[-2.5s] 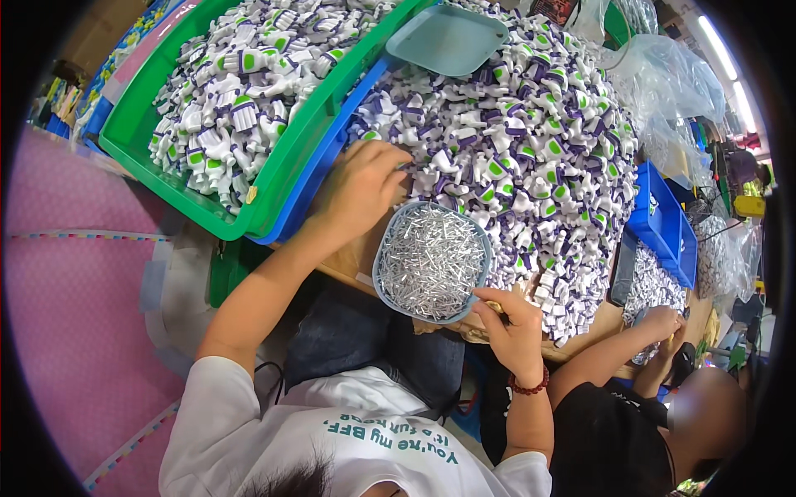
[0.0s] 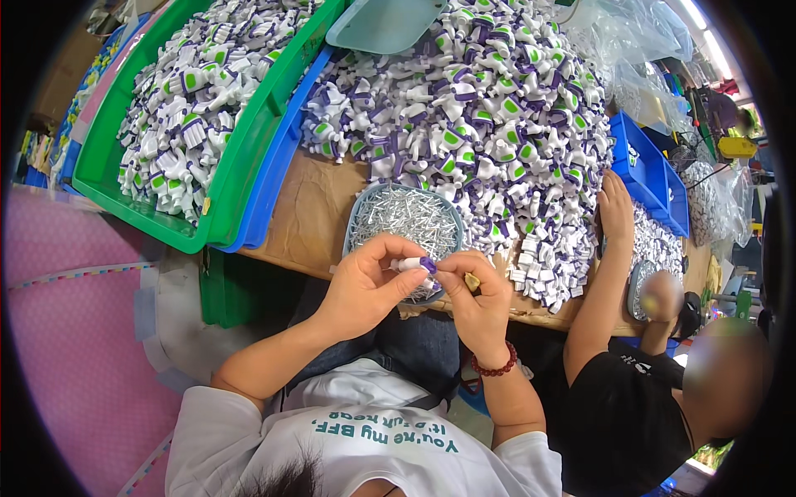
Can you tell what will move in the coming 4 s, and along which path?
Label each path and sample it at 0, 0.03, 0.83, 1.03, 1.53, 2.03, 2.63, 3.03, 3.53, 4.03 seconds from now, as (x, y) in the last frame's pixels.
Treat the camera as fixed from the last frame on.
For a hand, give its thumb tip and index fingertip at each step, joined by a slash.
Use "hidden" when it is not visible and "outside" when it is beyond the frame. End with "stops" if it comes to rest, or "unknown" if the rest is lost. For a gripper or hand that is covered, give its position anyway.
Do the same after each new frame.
yellow-handled pick tool: (471, 282) (472, 282) (491, 286) (495, 287) (506, 289) (495, 294) (489, 311) (586, 295) (554, 288) (502, 278)
white and purple toy body: (414, 265) (415, 265) (406, 255) (406, 258) (422, 273) (426, 277) (426, 286) (427, 288) (423, 284) (421, 271)
small white plastic lever: hidden hidden hidden hidden (461, 268) (446, 281) (444, 295) (450, 297) (447, 291) (444, 279)
left hand: (419, 276)/(421, 256) (419, 276)/(421, 256) (407, 265)/(416, 246) (407, 270)/(413, 250) (420, 273)/(425, 268) (419, 275)/(428, 274) (421, 287)/(425, 277) (424, 294)/(428, 280) (421, 288)/(425, 277) (415, 273)/(420, 266)
right hand: (440, 275)/(442, 268) (439, 276)/(442, 268) (478, 284)/(475, 275) (470, 282)/(468, 274) (470, 282)/(470, 269) (454, 288)/(451, 278) (453, 306)/(449, 297) (539, 258)/(534, 249) (542, 247)/(539, 236) (464, 266)/(468, 243)

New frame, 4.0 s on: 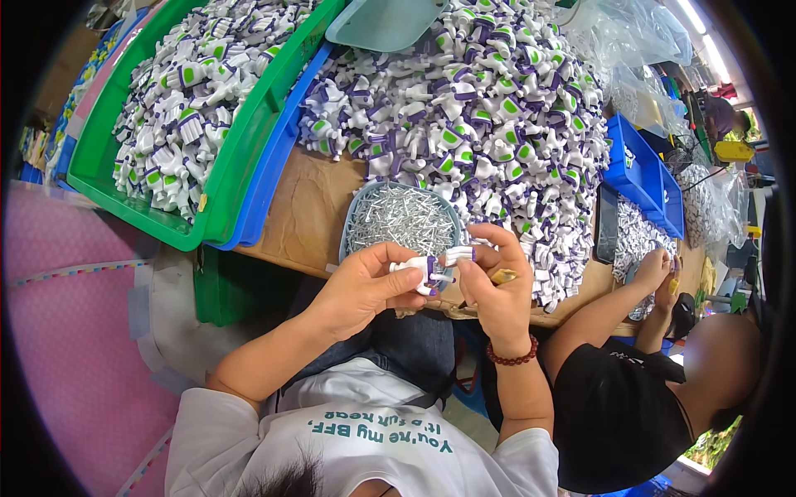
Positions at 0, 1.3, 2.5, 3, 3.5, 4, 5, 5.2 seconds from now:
yellow-handled pick tool: (500, 278) (486, 292) (429, 309) (427, 283) (490, 254) (481, 271) (447, 271) (469, 271)
white and purple toy body: (418, 271) (417, 285) (421, 291) (414, 276) hidden hidden hidden hidden
white and purple toy body: hidden hidden hidden hidden hidden hidden (376, 250) (398, 257)
white ribbed plastic piece: (458, 255) (437, 277) hidden hidden hidden hidden hidden hidden
left hand: (412, 273)/(417, 265) (424, 297)/(417, 277) (418, 278)/(418, 302) (396, 248)/(412, 282) (298, 172)/(325, 152) (358, 152)/(360, 132) (359, 240)/(382, 231) (401, 262)/(405, 234)
right hand: (461, 266)/(466, 243) (446, 282)/(443, 274) (424, 320)/(418, 264) (424, 297)/(416, 254) (483, 262)/(472, 239) (475, 279)/(470, 259) (446, 272)/(442, 261) (444, 276)/(443, 266)

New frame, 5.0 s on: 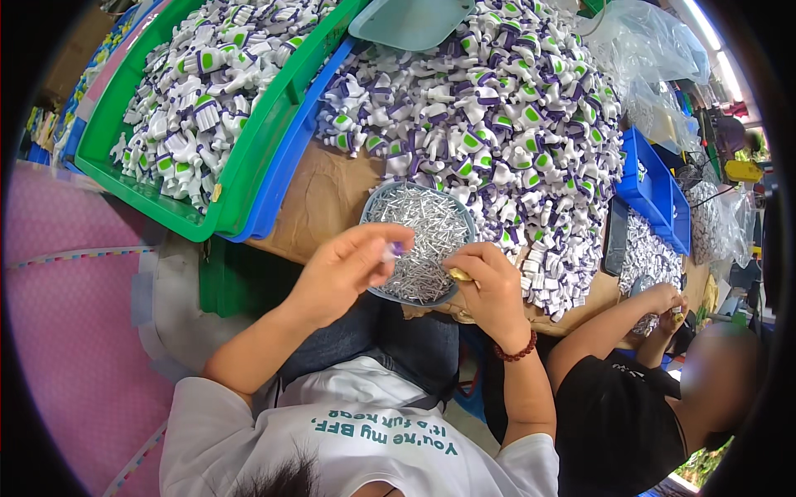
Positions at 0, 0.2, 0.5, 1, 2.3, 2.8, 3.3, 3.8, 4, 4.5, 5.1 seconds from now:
yellow-handled pick tool: (459, 275) (481, 276) (483, 284) (477, 284) (526, 274) (517, 286) (496, 296) (489, 299) (487, 310) (477, 315) (470, 327)
white and purple toy body: (392, 251) (413, 259) (423, 258) (422, 263) (429, 273) (439, 279) (436, 280) stops
small white plastic lever: hidden hidden hidden hidden (506, 251) (465, 275) (457, 276) (453, 283) hidden hidden hidden
left hand: (375, 240)/(399, 232) (415, 264)/(421, 236) (425, 267)/(429, 244) (424, 278)/(429, 254) (428, 279)/(434, 266) (432, 282)/(436, 272) (429, 283)/(432, 272) (428, 285)/(433, 275) (428, 283)/(436, 275) (427, 287)/(431, 271) (432, 292)/(440, 270)
right hand: (458, 276)/(455, 265) (456, 280)/(456, 270) (450, 279)/(450, 272) (446, 276)/(448, 265) (513, 274)/(513, 254) (470, 281)/(473, 268) (464, 285)/(460, 274) (461, 290)/(458, 281) (463, 292)/(459, 281) (462, 305)/(458, 283) (464, 307)/(458, 285)

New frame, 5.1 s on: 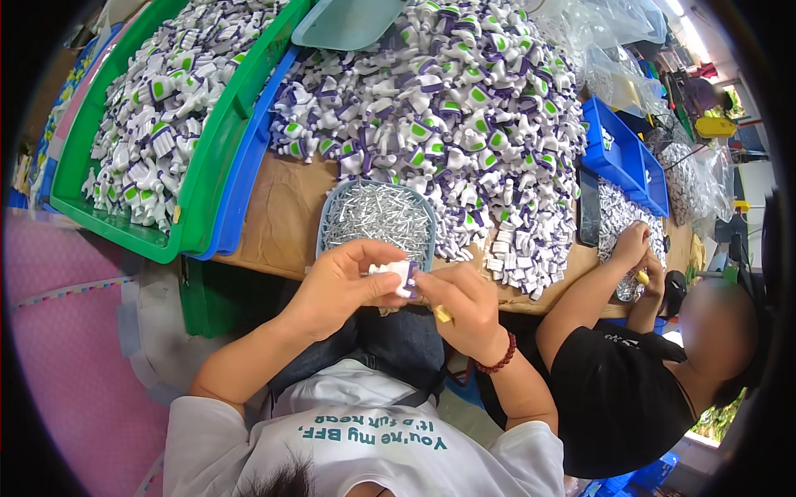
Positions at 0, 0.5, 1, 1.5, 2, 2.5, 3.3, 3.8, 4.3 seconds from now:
yellow-handled pick tool: (442, 314) (444, 313) (489, 286) (526, 261) (473, 267) (467, 279) (449, 284) (458, 263) (398, 303)
white ribbed plastic piece: hidden hidden hidden (491, 243) (423, 259) (418, 271) (409, 272) hidden hidden
left hand: (397, 284)/(402, 262) (396, 301)/(407, 288) (389, 280)/(395, 255) (392, 266)/(400, 254) (393, 268)/(395, 257) (397, 276)/(397, 266) (403, 294)/(397, 271) (389, 268)/(394, 265) (374, 254)/(392, 277)
right hand: (433, 296)/(422, 274) (431, 296)/(420, 279) (512, 267)/(523, 262) (493, 251)/(498, 242) (430, 270)/(430, 256) (427, 283)/(427, 275) (415, 280)/(416, 269) (427, 272)/(440, 219) (393, 320)/(394, 249)

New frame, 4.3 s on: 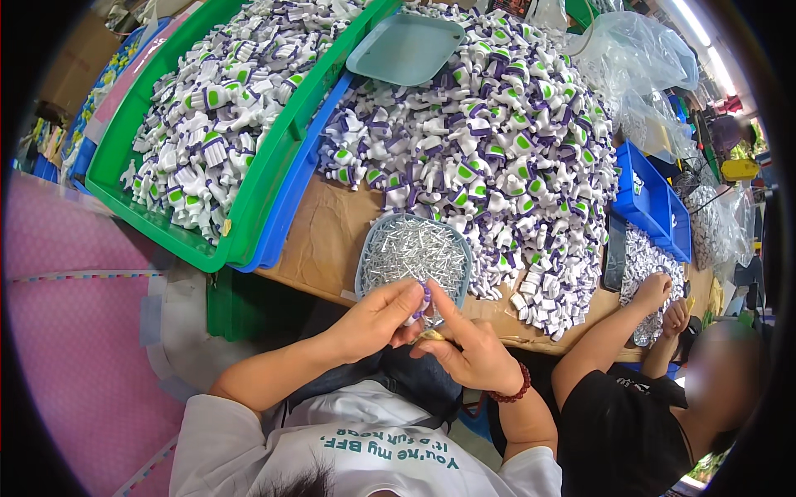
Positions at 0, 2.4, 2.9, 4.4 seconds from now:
yellow-handled pick tool: (430, 335) (475, 299) (461, 287) (479, 307)
white and purple toy body: hidden hidden (362, 186) (425, 304)
left hand: (413, 288)/(426, 311) (384, 169)/(384, 152) (355, 190)/(358, 184) (427, 311)/(435, 292)
right hand: (423, 351)/(433, 285) (464, 303)/(464, 288) (460, 291)/(459, 282) (446, 308)/(451, 288)

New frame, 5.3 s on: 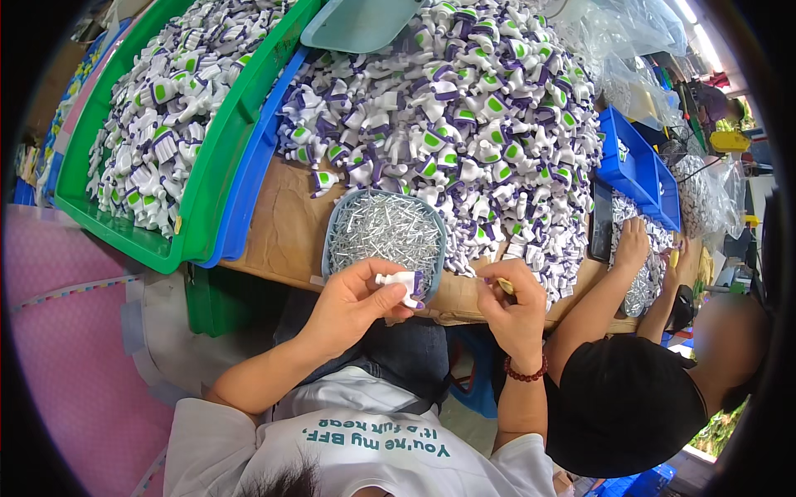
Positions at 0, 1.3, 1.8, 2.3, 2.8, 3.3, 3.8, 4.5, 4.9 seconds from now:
yellow-handled pick tool: (505, 286) (465, 339) (494, 304) (504, 295) (514, 286) (485, 280) (473, 281) (458, 300) (449, 298)
small white plastic lever: hidden (419, 304) (428, 310) (419, 299) (436, 299) (423, 289) (422, 291) hidden hidden
white ribbed plastic piece: hidden hidden hidden hidden (488, 270) (438, 271) (433, 273) (425, 291) (421, 290)
left hand: (397, 289)/(403, 277) (395, 295)/(405, 286) (402, 301)/(411, 287) (386, 291)/(393, 274) (404, 286)/(415, 277) (391, 283)/(398, 273) (391, 285)/(396, 274) (397, 305)/(398, 287) (397, 306)/(398, 292)
right hand: (482, 288)/(483, 274) (435, 324)/(435, 312) (474, 296)/(477, 283) (546, 272)/(549, 256) (494, 276)/(485, 258) (441, 281)/(436, 267) (436, 281)/(433, 276) (427, 302)/(428, 293) (426, 302)/(424, 286)

